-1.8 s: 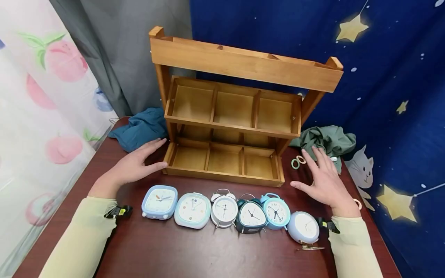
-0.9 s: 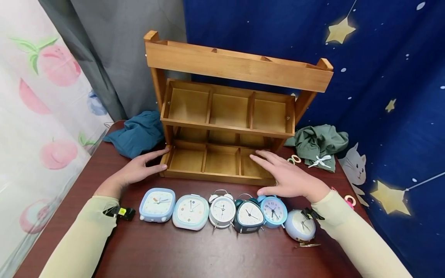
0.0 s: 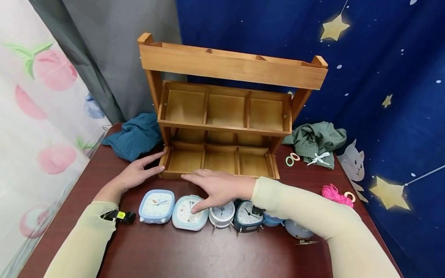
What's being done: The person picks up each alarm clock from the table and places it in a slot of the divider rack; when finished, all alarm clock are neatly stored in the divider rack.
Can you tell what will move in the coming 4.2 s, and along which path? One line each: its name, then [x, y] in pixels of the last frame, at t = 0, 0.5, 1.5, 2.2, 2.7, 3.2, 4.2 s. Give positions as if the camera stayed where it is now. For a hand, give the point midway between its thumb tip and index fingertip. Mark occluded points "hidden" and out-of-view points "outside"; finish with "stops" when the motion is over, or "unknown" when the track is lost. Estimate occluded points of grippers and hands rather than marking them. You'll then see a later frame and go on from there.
blue square alarm clock: [156, 206] [156, 206] [153, 209] [185, 160] stops
right hand: [181, 192] [158, 208] [150, 207] [180, 160] [180, 155] [177, 158] [183, 216]

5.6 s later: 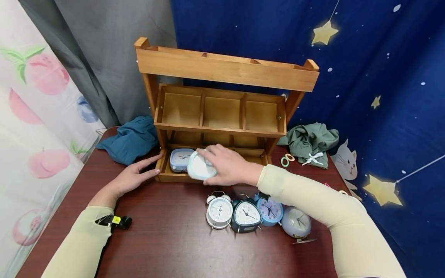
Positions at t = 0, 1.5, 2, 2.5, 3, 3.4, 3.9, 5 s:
pale mint rounded alarm clock: [202, 165] [216, 162] stops
white twin-bell alarm clock: [219, 211] [219, 211] [219, 211] [219, 211] [220, 194] [238, 166] [250, 161] [249, 163]
right hand: [196, 167] [209, 167] [210, 206] [209, 213] [212, 195] [230, 166] [244, 161] [244, 162]

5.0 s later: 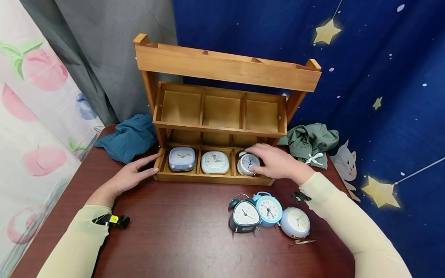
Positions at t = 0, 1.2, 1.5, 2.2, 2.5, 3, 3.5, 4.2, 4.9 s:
dark green triangular alarm clock: [245, 215] [242, 216] [237, 200] [205, 119] [189, 104] [179, 108] stops
right hand: [244, 162] [231, 218] [226, 201] [193, 118] [179, 102] [168, 104] [168, 106] [209, 136] [255, 197]

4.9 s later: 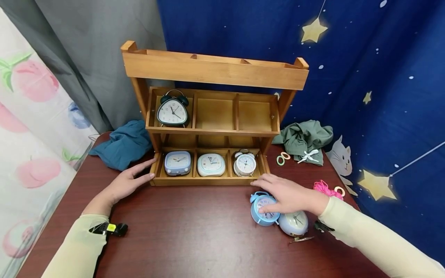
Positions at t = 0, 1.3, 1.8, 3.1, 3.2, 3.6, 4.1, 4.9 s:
light blue twin-bell alarm clock: [265, 209] [245, 167] [224, 116] [217, 111] stops
right hand: [251, 198] [235, 168] [216, 117] [205, 112] [206, 112] [207, 115] [236, 143] [275, 206]

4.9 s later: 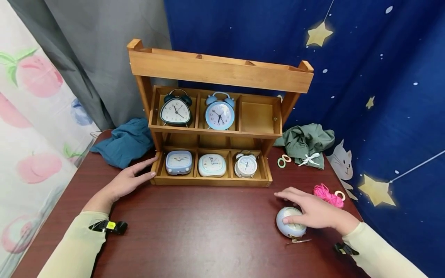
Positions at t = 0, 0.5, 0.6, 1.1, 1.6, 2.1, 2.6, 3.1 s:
round lavender alarm clock: [291, 222] [292, 222] [292, 222] [285, 209] [279, 146] [264, 111] [257, 113] [255, 114]
right hand: [275, 208] [283, 223] [282, 224] [275, 211] [269, 149] [256, 111] [248, 112] [246, 113]

